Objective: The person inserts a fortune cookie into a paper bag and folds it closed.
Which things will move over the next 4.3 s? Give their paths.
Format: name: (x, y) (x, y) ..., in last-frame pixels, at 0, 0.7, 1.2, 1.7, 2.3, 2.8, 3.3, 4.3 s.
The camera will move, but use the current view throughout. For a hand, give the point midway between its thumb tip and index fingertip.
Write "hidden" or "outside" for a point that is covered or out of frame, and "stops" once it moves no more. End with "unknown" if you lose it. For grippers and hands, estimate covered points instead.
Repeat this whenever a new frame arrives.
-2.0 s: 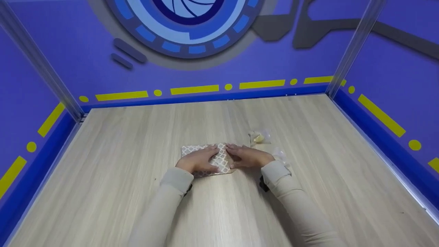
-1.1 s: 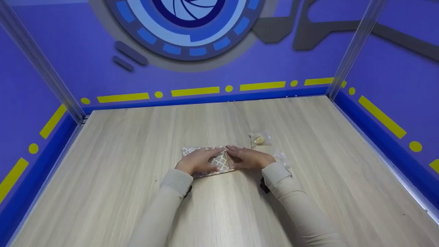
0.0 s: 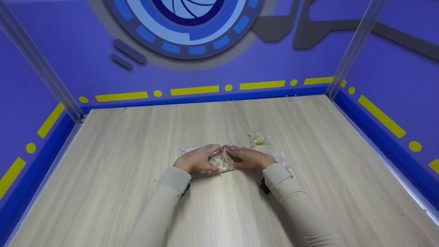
right hand: (232, 160) (231, 160) (232, 160) (234, 160) (240, 151) (254, 139) (264, 137) (263, 143)

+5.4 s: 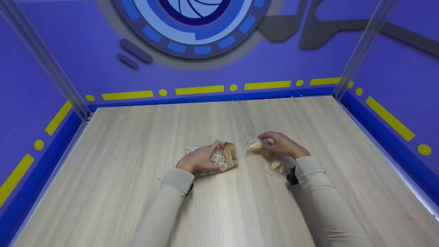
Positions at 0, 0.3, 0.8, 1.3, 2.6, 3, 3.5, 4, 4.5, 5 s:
wrapped fortune cookie: (257, 145) (254, 144) (251, 144) (244, 146) (230, 154) (227, 155) (226, 154) (228, 153) hidden hidden
right hand: (263, 145) (261, 144) (256, 144) (249, 146) (234, 157) (229, 158) (229, 155) (236, 150) (233, 151) (230, 152)

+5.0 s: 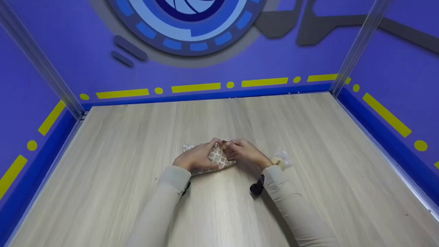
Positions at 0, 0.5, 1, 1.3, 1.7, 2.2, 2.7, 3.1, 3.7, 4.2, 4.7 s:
right hand: (227, 150) (227, 149) (223, 150) (221, 151) (222, 153) (228, 151) (241, 145) (253, 142) (270, 145) (277, 149) (279, 156)

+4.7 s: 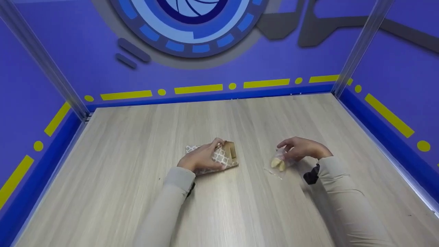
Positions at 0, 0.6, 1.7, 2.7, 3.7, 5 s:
wrapped fortune cookie: (278, 163) (278, 162) (267, 150) (252, 142) (239, 145) (230, 148)
right hand: (281, 156) (284, 155) (278, 143) (264, 136) (251, 140) (240, 146)

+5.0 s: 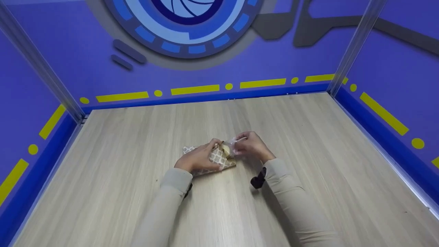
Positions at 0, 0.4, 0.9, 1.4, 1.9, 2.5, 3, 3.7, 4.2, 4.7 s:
right hand: (237, 146) (235, 147) (233, 148) (231, 148) (229, 150) (225, 151) (227, 148) (231, 138) (229, 135) (228, 136)

